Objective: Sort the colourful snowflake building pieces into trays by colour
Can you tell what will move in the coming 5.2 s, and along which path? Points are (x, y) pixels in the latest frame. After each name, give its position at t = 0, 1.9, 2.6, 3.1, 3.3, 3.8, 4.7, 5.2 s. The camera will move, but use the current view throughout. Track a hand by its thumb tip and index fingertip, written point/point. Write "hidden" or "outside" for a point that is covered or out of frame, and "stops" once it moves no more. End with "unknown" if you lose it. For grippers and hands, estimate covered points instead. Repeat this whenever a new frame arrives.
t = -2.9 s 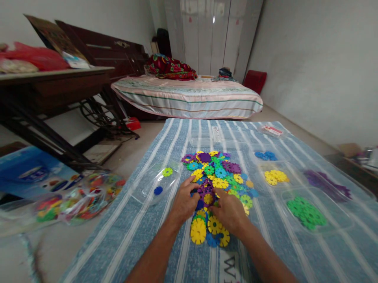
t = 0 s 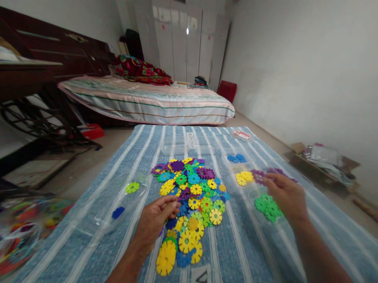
dark blue snowflake piece: (184, 209) (184, 209) (184, 209) (179, 218) (177, 221) (139, 200) (116, 215) (116, 215)
left hand: (178, 203)/(178, 200) (162, 212)/(160, 214) (166, 217)/(164, 217) (167, 216)/(168, 214) (175, 228)/(178, 224) (135, 204)/(137, 208) (156, 201)/(158, 204) (160, 203)/(160, 207)

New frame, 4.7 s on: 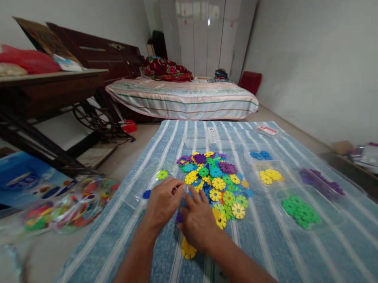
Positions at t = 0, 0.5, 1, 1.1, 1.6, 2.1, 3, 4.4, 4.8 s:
light blue snowflake piece: (191, 203) (191, 203) (191, 203) (191, 203) (191, 201) (197, 209) (271, 153) hidden hidden
yellow snowflake piece: (189, 245) (189, 245) (189, 245) (189, 245) (189, 245) (189, 245) (189, 245) (190, 239) (195, 231)
left hand: (183, 185)/(185, 188) (186, 188)/(185, 191) (188, 193)/(187, 195) (189, 194)/(188, 197) (192, 204)/(191, 201) (197, 205)/(196, 207) (203, 217)/(201, 215) (200, 208)/(198, 214) (201, 206)/(197, 213)
right hand: (179, 219)/(179, 209) (202, 205)/(200, 207) (327, 167)/(333, 174) (310, 172)/(312, 176) (221, 206)/(218, 209) (211, 209)/(206, 209) (274, 154)/(273, 156) (193, 246)/(192, 236) (200, 233)/(198, 234)

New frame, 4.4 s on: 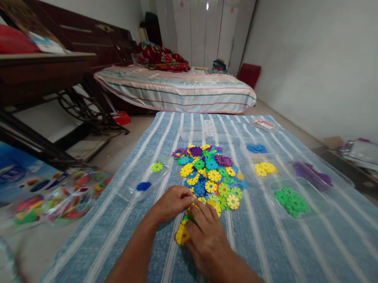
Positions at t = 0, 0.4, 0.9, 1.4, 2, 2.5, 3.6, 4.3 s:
yellow snowflake piece: (184, 230) (189, 222) (209, 205) (268, 167) hidden hidden hidden hidden
small dark yellow snowflake piece: (211, 204) (211, 204) (211, 204) (211, 204) (215, 200) (243, 176) hidden hidden
lime green snowflake piece: hidden hidden hidden (224, 191) (224, 191) (224, 191) (205, 202) (157, 168)
left hand: (194, 200)/(193, 206) (195, 198)/(191, 205) (195, 200)/(192, 207) (195, 201)/(192, 207) (194, 202)/(192, 207) (195, 201)/(192, 207) (206, 207)/(206, 207) (152, 169)/(155, 166)
right hand: (187, 237)/(185, 227) (194, 224)/(191, 225) (217, 204)/(215, 208) (266, 166)/(267, 165) (219, 203)/(217, 200) (250, 177)/(251, 179) (211, 201)/(209, 205) (233, 194)/(230, 194)

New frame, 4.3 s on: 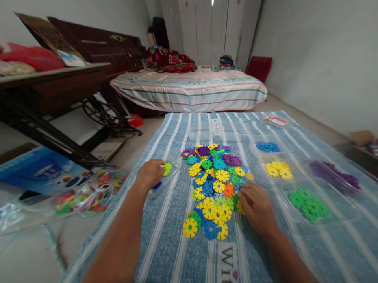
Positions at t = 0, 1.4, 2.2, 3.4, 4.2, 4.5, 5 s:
yellow snowflake piece: (219, 215) (219, 215) hidden (226, 210) (270, 168) hidden hidden
left hand: (162, 168)/(164, 165) (206, 191)/(207, 196) stops
right hand: (241, 194)/(239, 194) (255, 187)/(252, 183) (223, 213)/(221, 214) (228, 213)/(225, 206) (267, 174)/(267, 171) (221, 210)/(219, 203) (214, 216)/(211, 212)

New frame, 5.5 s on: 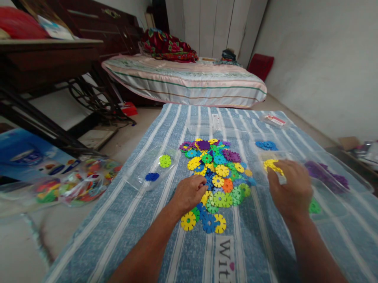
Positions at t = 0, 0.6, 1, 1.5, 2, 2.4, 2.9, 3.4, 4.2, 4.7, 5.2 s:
yellow snowflake piece: (220, 224) (220, 222) (222, 223) (232, 214) hidden hidden hidden hidden hidden hidden hidden
yellow snowflake piece: (188, 221) (188, 221) (188, 221) (188, 221) (188, 221) (187, 222) (187, 229) (278, 167) hidden hidden hidden
green snowflake piece: hidden hidden hidden hidden hidden hidden hidden (237, 194) (240, 191) (236, 196) (295, 192)
right hand: (267, 172)/(267, 168) (220, 226)/(218, 217) (221, 228)/(222, 220) (235, 209)/(239, 213) (228, 201)/(226, 198) (185, 232)/(189, 211) (192, 229)/(189, 227) (271, 170)/(271, 168) (240, 197)/(239, 185) (241, 201)/(242, 196) (292, 193)/(293, 192)

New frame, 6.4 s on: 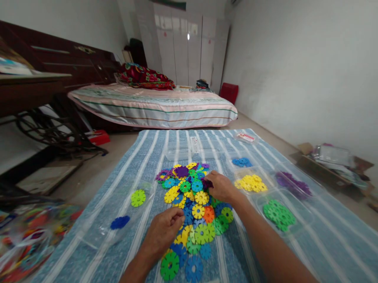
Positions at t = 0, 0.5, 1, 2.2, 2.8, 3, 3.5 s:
purple snowflake piece: (207, 183) (237, 174) hidden hidden hidden hidden hidden
left hand: (184, 218)/(183, 222) (183, 218)/(183, 224) (183, 219)/(184, 224) (169, 207)/(171, 209) (171, 208)/(173, 213) stops
right hand: (211, 189)/(205, 185) (241, 174)/(236, 175) (297, 169)/(297, 171) (219, 187)/(213, 187) (287, 176)/(287, 177) (258, 193)/(254, 190) (205, 210)/(205, 199)

